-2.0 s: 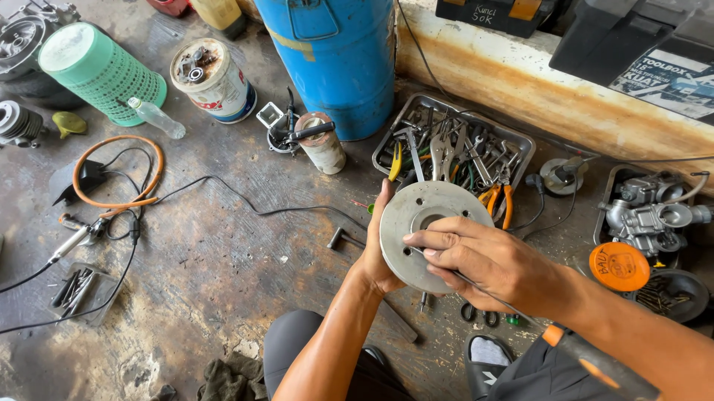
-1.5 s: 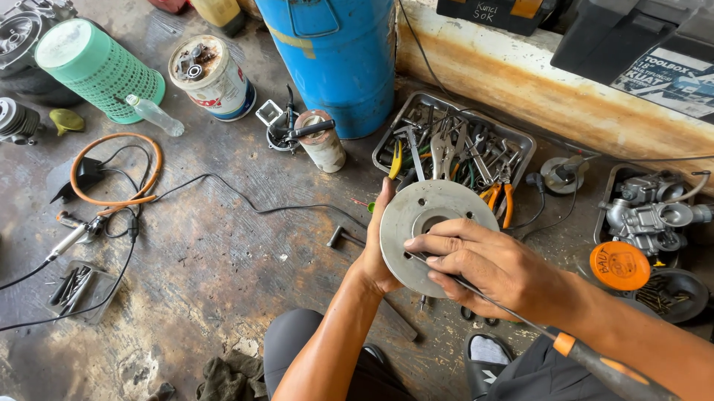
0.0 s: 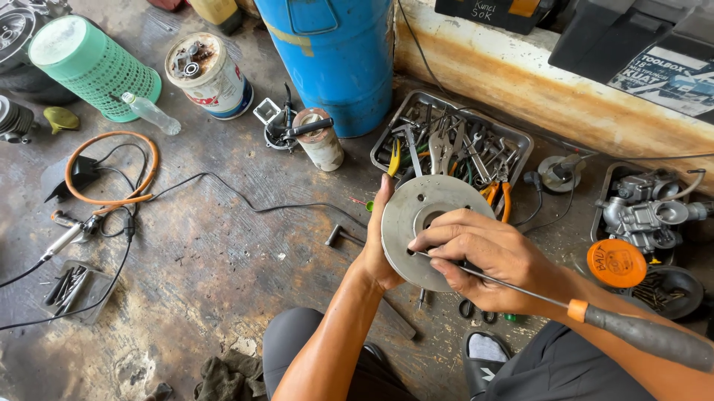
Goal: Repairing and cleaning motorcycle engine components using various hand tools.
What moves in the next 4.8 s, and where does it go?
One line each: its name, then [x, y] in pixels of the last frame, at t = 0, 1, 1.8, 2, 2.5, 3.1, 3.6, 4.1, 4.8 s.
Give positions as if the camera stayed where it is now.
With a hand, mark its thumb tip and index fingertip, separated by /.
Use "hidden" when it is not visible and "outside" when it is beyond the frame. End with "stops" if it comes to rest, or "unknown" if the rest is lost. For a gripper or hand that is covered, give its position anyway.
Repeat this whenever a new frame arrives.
round finned metal cylinder head: [435, 231] [431, 227] [433, 229] [432, 230] [419, 208] [410, 207] [407, 206] [400, 206] [401, 200]
thin round file with black and orange handle: [569, 309] [568, 311] [558, 311] [587, 295] [583, 270] [579, 298] [559, 323] [537, 345] [542, 320]
left hand: [376, 177]/[443, 195] [370, 177]/[437, 194] [376, 175]/[449, 195] [373, 179]/[442, 198] [365, 192]/[415, 184] [351, 214]/[392, 188] [355, 229]/[383, 194] [336, 223]/[377, 191] [341, 223]/[371, 186]
right hand: [435, 261]/[433, 259] [440, 267]/[431, 258] [431, 267]/[428, 249] [452, 253]/[443, 240] [448, 257]/[447, 251] [452, 263]/[442, 254] [441, 267]/[436, 260] [435, 273]/[428, 263] [435, 261]/[431, 258]

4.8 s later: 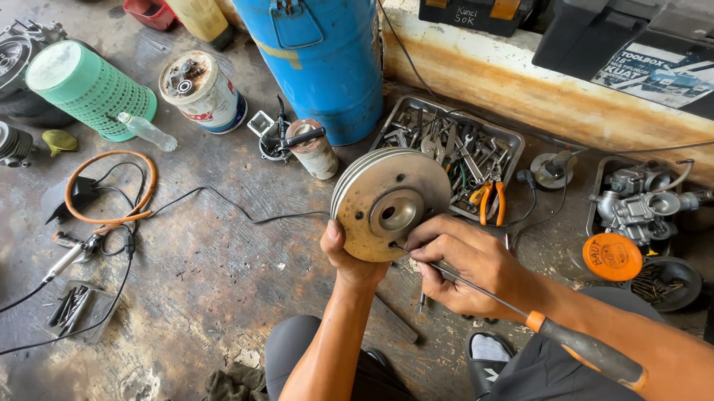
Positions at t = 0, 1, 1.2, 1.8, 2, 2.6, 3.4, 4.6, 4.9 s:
thin round file with black and orange handle: [528, 316] [542, 296] [546, 297] [546, 281] [542, 307] [540, 292] [466, 339] [485, 331] [459, 324]
left hand: [333, 231]/[361, 192] [338, 224]/[370, 193] [341, 224]/[371, 193] [331, 220]/[367, 189] [337, 224]/[367, 193] [333, 223]/[362, 189] [345, 215]/[381, 179] [320, 205]/[361, 175] [339, 201]/[385, 177]
right hand: [422, 264]/[418, 261] [427, 261]/[418, 259] [427, 260]/[419, 260] [428, 257]/[418, 254] [425, 261]/[417, 257] [427, 257]/[418, 255] [410, 251]/[403, 248] [423, 245]/[416, 244] [405, 239]/[405, 238]

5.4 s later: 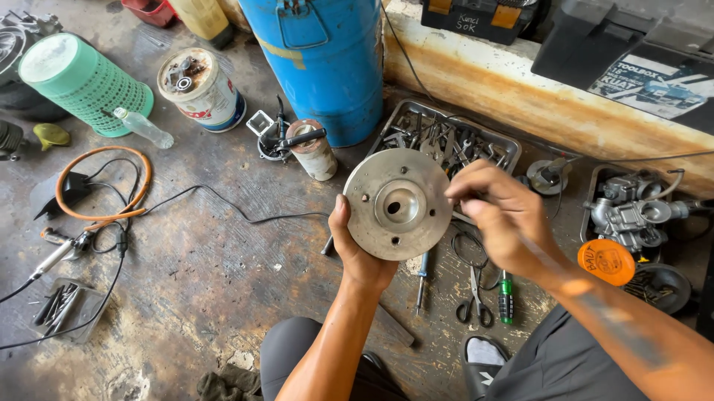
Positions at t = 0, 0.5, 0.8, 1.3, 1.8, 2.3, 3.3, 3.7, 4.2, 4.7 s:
round finned metal cylinder head: [397, 204] [398, 206] [397, 207] [398, 209] [397, 215] [406, 217] [422, 221] [419, 215] stops
thin round file with black and orange handle: [563, 278] [613, 281] [612, 265] [606, 274] [601, 297] [596, 292] [526, 302] [487, 301] [521, 294] [542, 287]
left hand: [330, 201]/[380, 179] [331, 213]/[373, 183] [327, 218]/[369, 187] [328, 215]/[370, 186] [324, 223]/[367, 196] [354, 237]/[388, 207] [413, 253]/[389, 204] [420, 245]/[390, 210] [410, 248]/[385, 206] [431, 262]/[382, 201]
right hand: [468, 204]/[448, 200] [489, 222]/[494, 212] [471, 237]/[478, 225] [466, 241]/[474, 228] [466, 252]/[474, 239] [462, 232]/[469, 211] [442, 222]/[451, 205] [434, 215]/[442, 211] [462, 204]/[474, 200] [444, 223]/[449, 205]

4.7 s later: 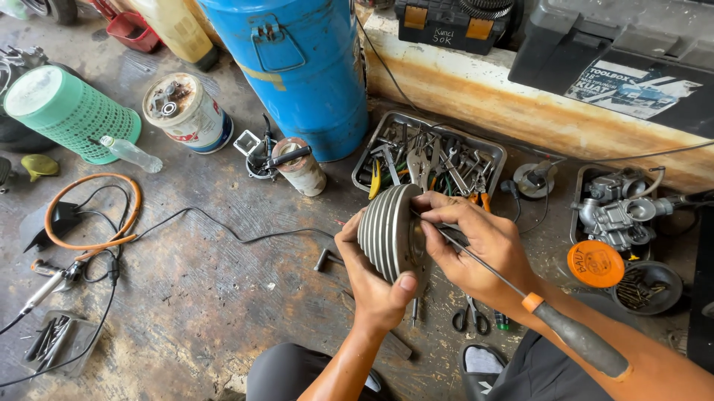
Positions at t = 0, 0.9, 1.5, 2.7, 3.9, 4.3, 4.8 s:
round finned metal cylinder head: [393, 234] [364, 236] [244, 247] [264, 290] [260, 285] stops
thin round file with black and orange handle: [524, 295] [549, 245] [349, 222] [273, 265] stops
blue-grey soldering iron: [415, 310] [415, 310] [415, 310] [415, 310] [415, 310] [411, 256] [403, 250]
left hand: [414, 276]/[365, 214] [357, 253]/[344, 214] [213, 237]/[243, 229] [249, 291]/[258, 304] [346, 235]/[345, 226] [361, 263]/[357, 254] [364, 237]/[362, 222]
right hand: [425, 234]/[428, 216] [441, 219]/[453, 213] [364, 270]/[366, 256] [361, 274]/[364, 270] [425, 238]/[431, 243] [413, 270]/[430, 261] [432, 274]/[445, 276]

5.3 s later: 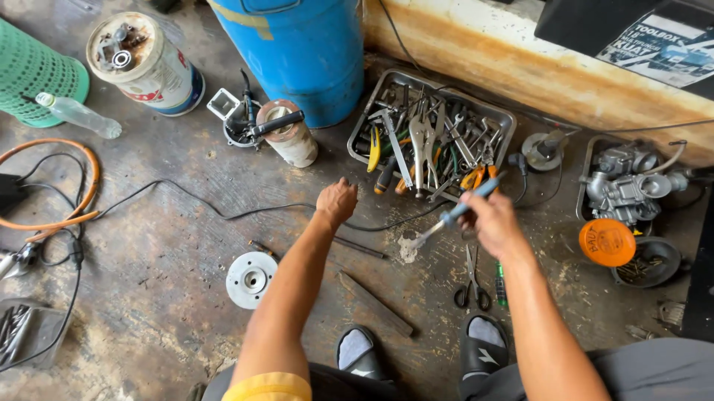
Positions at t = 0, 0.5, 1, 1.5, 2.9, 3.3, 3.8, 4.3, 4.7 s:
blue-grey soldering iron: [452, 216] [471, 105] [487, 9] [439, 27] outside outside outside [370, 11] [373, 13]
small green plastic cap: [345, 187] [344, 168] [320, 152] [347, 188] [311, 121] stops
left hand: [351, 201]/[349, 193] [346, 178]/[347, 160] [318, 158]/[327, 150] [353, 195]/[344, 188] [321, 138]/[308, 124] [302, 136]/[318, 117] [301, 137]/[324, 119] stops
right hand: [465, 194]/[463, 197] [504, 78]/[508, 83] [515, 62]/[523, 43] [446, 99]/[455, 72] [508, 84]/[513, 72] [475, 104]/[487, 88] [453, 121]/[469, 99] [444, 129]/[461, 105] [443, 129]/[458, 108]

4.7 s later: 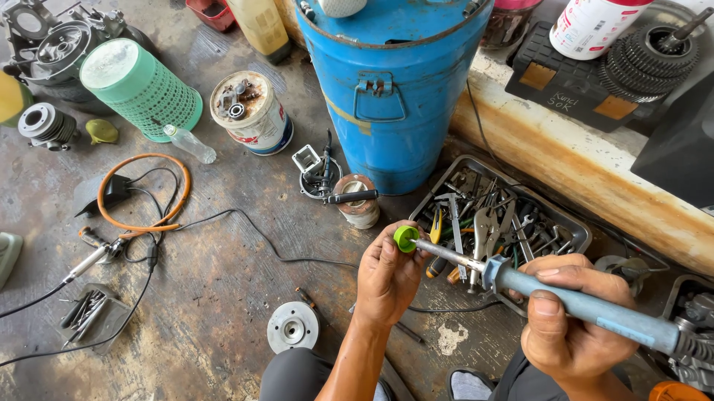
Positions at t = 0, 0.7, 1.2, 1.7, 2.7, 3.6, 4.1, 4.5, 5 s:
blue-grey soldering iron: [524, 284] [525, 284] [525, 287] [523, 289] [521, 293] [520, 295] [547, 306] [569, 299] [427, 268]
small green plastic cap: [406, 238] [408, 240] [409, 241] [409, 241] [408, 242] [409, 240] [401, 235] [387, 230] [330, 219]
left hand: [388, 241]/[411, 226] [389, 243]/[414, 227] [392, 245]/[414, 228] [391, 246]/[414, 228] [393, 247]/[414, 229] [395, 245]/[414, 229] [383, 238]/[410, 225] [372, 232]/[397, 219] [314, 221]/[331, 214]
right hand: [537, 294]/[556, 277] [536, 292]/[557, 276] [533, 296]/[556, 278] [531, 298]/[554, 280] [529, 304]/[552, 286] [528, 306]/[552, 288] [579, 336]/[603, 307] [639, 332]/[640, 299] [434, 262]/[432, 268]

